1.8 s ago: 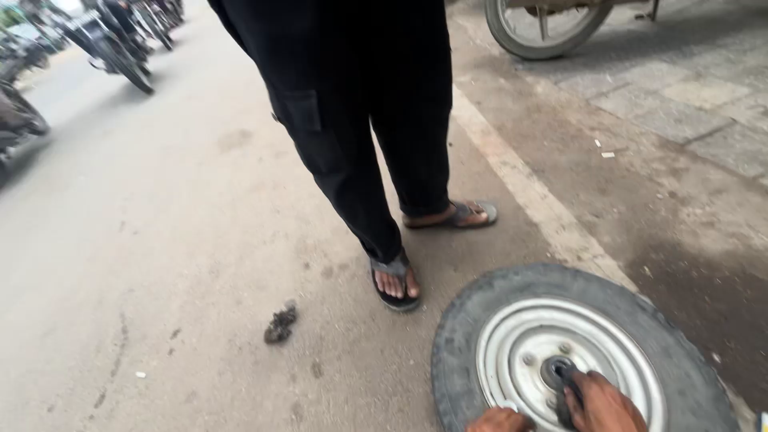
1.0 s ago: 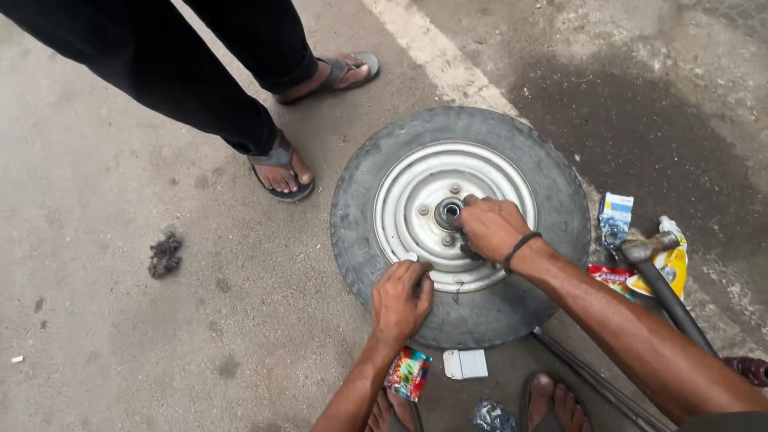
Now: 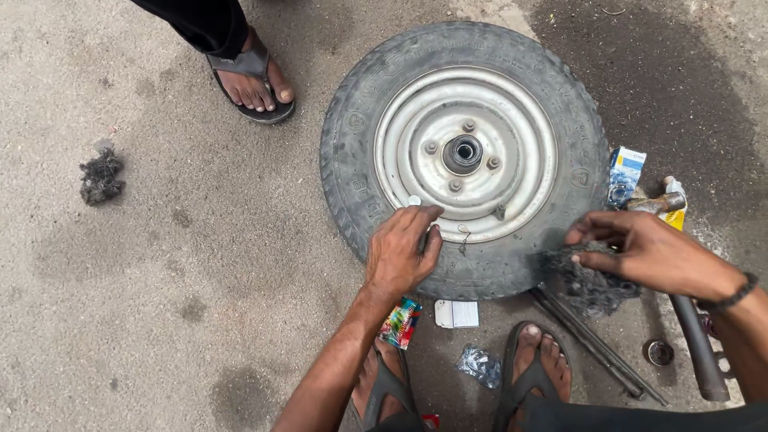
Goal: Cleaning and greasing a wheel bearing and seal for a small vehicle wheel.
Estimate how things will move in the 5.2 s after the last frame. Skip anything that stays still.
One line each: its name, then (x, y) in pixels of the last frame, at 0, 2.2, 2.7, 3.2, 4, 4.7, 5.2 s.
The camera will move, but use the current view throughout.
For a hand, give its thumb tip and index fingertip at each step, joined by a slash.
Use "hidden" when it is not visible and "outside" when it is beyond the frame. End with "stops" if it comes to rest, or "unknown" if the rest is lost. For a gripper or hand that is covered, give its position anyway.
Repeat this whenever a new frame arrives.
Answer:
small wheel with grey tyre: (463, 158) (625, 190) (533, 46) (489, 121) (462, 159) stops
large wad of dark cotton waste: (588, 280) (665, 354) (665, 354) (665, 354) (665, 354) outside (556, 163)
left hand: (436, 231)/(438, 211) (365, 135)/(356, 88) (297, 23)/(311, 23) (291, 49)/(326, 80) (333, 117)/(336, 110) (391, 168)/(390, 160) (377, 161)/(378, 153)

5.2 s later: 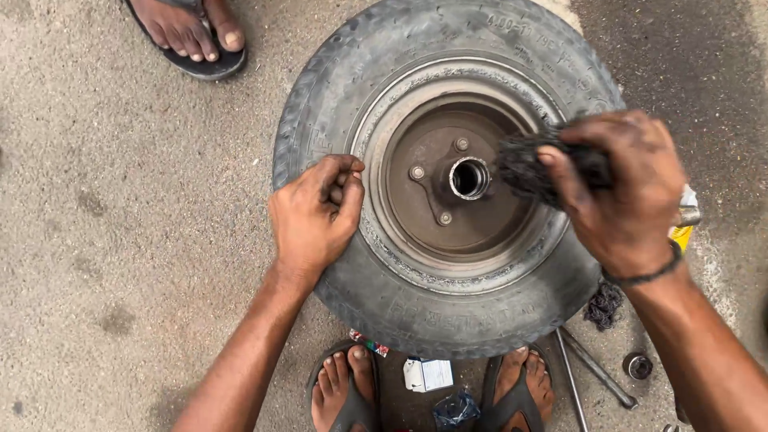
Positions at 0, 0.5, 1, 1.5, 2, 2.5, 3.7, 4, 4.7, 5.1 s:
large wad of dark cotton waste: (546, 168) (477, 168) (470, 154) (499, 169) (453, 178) (467, 174) (558, 311) (516, 267) (455, 236) (479, 246)
metal sleeve with red grease: (692, 345) (692, 345) (692, 345) (692, 345) (692, 345) (692, 345) (692, 345) (692, 345) (678, 309) (730, 323)
left hand: (352, 174)/(353, 162) (346, 176)/(346, 165) (353, 174)/(350, 165) (345, 174)/(346, 164) (345, 175)/(345, 166) (342, 165)/(342, 156) (525, 323)/(540, 252) (535, 281)/(527, 244) (464, 260)/(457, 222) (487, 280)/(467, 207)
right hand: (547, 157)/(571, 140) (469, 164)/(483, 140) (492, 182)/(485, 159) (493, 173)/(503, 167) (437, 177)/(455, 181) (480, 216)/(479, 181) (575, 335)/(581, 308) (682, 331)/(682, 312) (675, 324)/(685, 322) (749, 344)/(735, 337)

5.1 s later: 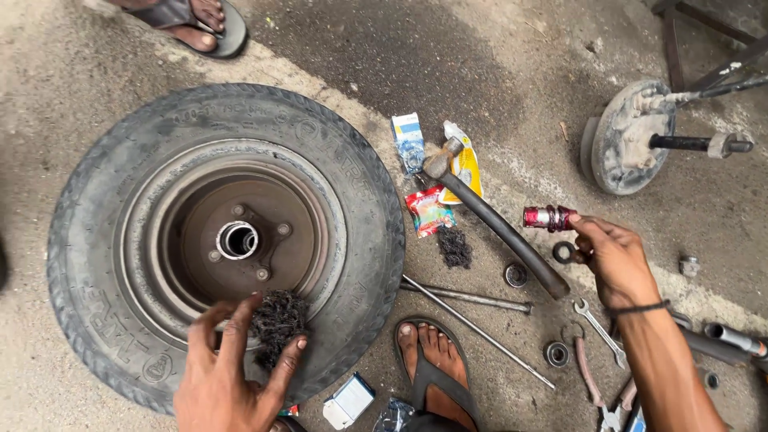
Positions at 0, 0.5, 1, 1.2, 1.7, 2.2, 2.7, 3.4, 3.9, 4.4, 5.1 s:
large wad of dark cotton waste: (277, 324) (265, 337) stops
metal sleeve with red grease: (550, 217) (346, 321) (335, 346) (337, 344) (337, 349) (343, 341) (342, 341) (333, 341) (334, 343) (325, 350) (346, 360)
red-greased bearing cage ring: (553, 217) (352, 318) (339, 342) (341, 341) (338, 347) (328, 352) (326, 353) (319, 349) (313, 356) (301, 350) (325, 361)
left hand: (301, 345)/(250, 299) (351, 393)/(281, 306) (349, 380)/(296, 315) (351, 376)/(304, 312) (351, 376)/(311, 320) (349, 376)/(312, 327) (348, 375)/(300, 327) (335, 375)/(295, 327) (334, 380)/(288, 328) (318, 372)/(290, 327) (342, 383)/(316, 334)
right hand: (572, 224)/(565, 223) (383, 308)/(374, 315) (378, 329)/(369, 332) (379, 328)/(369, 331) (378, 332)/(369, 336) (378, 324)/(370, 325) (378, 320)/(373, 325) (377, 316)/(377, 323) (387, 315)/(376, 327) (367, 376)/(353, 308) (350, 385)/(348, 335)

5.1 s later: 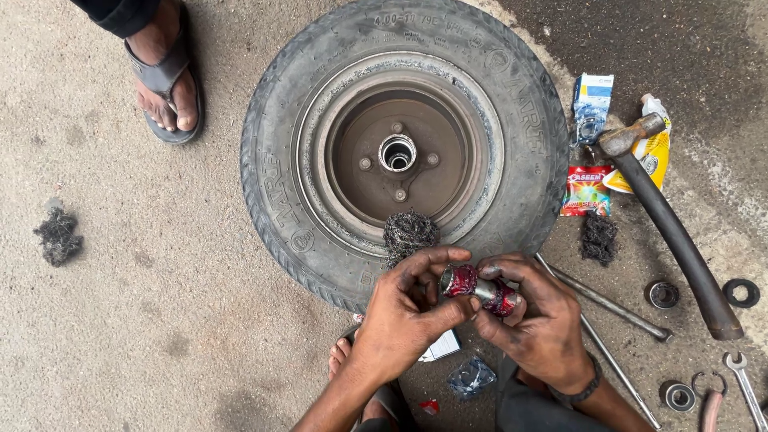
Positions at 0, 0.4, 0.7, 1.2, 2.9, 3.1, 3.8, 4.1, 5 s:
small wad of dark cotton waste: (58, 236) (58, 236) (58, 236) (58, 236) hidden (215, 276) (303, 305) stops
metal sleeve with red grease: (480, 289) (492, 304) (495, 312) (554, 302) (603, 407) outside (542, 324) (517, 344) (517, 344)
red-greased bearing cage ring: (460, 281) (473, 299) (475, 306) (422, 267) hidden (199, 276) (279, 352) (316, 426) outside
colourful red sachet: hidden hidden hidden hidden (382, 322) (382, 322) (382, 322) (382, 322) (369, 362)
left hand: (474, 307)/(460, 253) (483, 330)/(476, 280) (485, 335)/(474, 287) (438, 300)/(424, 253) unknown
right hand: (474, 312)/(488, 268) (492, 331)/(504, 282) (495, 338)/(508, 289) (555, 323)/(565, 283) outside/(628, 400) outside (548, 349)/(553, 312) (515, 342)/(529, 306) (412, 369)/(396, 357)

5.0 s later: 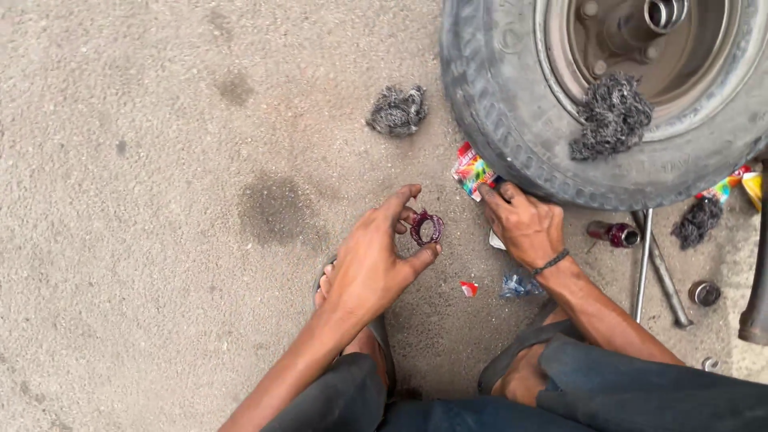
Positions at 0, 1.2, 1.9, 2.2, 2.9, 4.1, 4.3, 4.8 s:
small wad of dark cotton waste: (397, 110) (397, 110) (437, 124) (467, 198) (515, 196) (479, 227) (468, 235) (467, 241)
red-greased bearing cage ring: (426, 228) hidden (444, 202) hidden hidden (441, 206) stops
colourful red sachet: (473, 172) (469, 198) (478, 189) stops
left hand: (435, 253)/(414, 188) (448, 231)/(458, 168) (435, 145)/(424, 135) (472, 213)/(460, 213) (465, 223)/(469, 160) (429, 213)/(416, 213) (430, 216)/(417, 214) (440, 214)/(429, 205)
right hand: (487, 207)/(482, 187) (571, 226)/(582, 192) (520, 215)/(521, 174) (479, 231)/(479, 185) (509, 200)/(509, 185) (471, 233)/(470, 209) (461, 240)/(459, 211) (461, 238)/(454, 212)

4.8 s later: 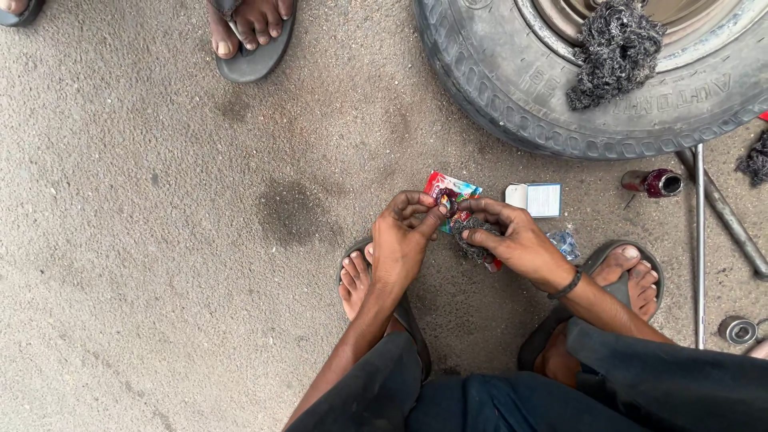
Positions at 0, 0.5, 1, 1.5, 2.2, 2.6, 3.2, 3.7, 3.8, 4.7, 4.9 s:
small wad of dark cotton waste: (476, 236) (497, 202) (496, 206) (517, 187) (492, 222) (511, 214) (514, 210) (502, 209) (498, 211) (499, 206) (493, 206)
red-greased bearing cage ring: (445, 204) (451, 199) (474, 214) (467, 205) (468, 225) (474, 225) (465, 211) (478, 221) (473, 215) stops
left hand: (442, 212)/(431, 203) (452, 219)/(435, 175) (475, 225)/(464, 179) (461, 214)/(445, 179) (465, 224)/(455, 200) (464, 218)/(449, 200) (456, 208)/(443, 190) (466, 211)/(451, 199) (464, 208)/(448, 196) (470, 210)/(453, 199) (472, 212)/(453, 201)
right hand: (466, 236)/(459, 208) (494, 206)/(498, 190) (483, 205)/(491, 201) (517, 189)/(517, 171) (480, 233)/(476, 211) (506, 210)/(508, 198) (517, 208)/(510, 190) (485, 216)/(491, 200) (489, 216)/(491, 196) (486, 212)/(489, 185) (488, 225)/(485, 188)

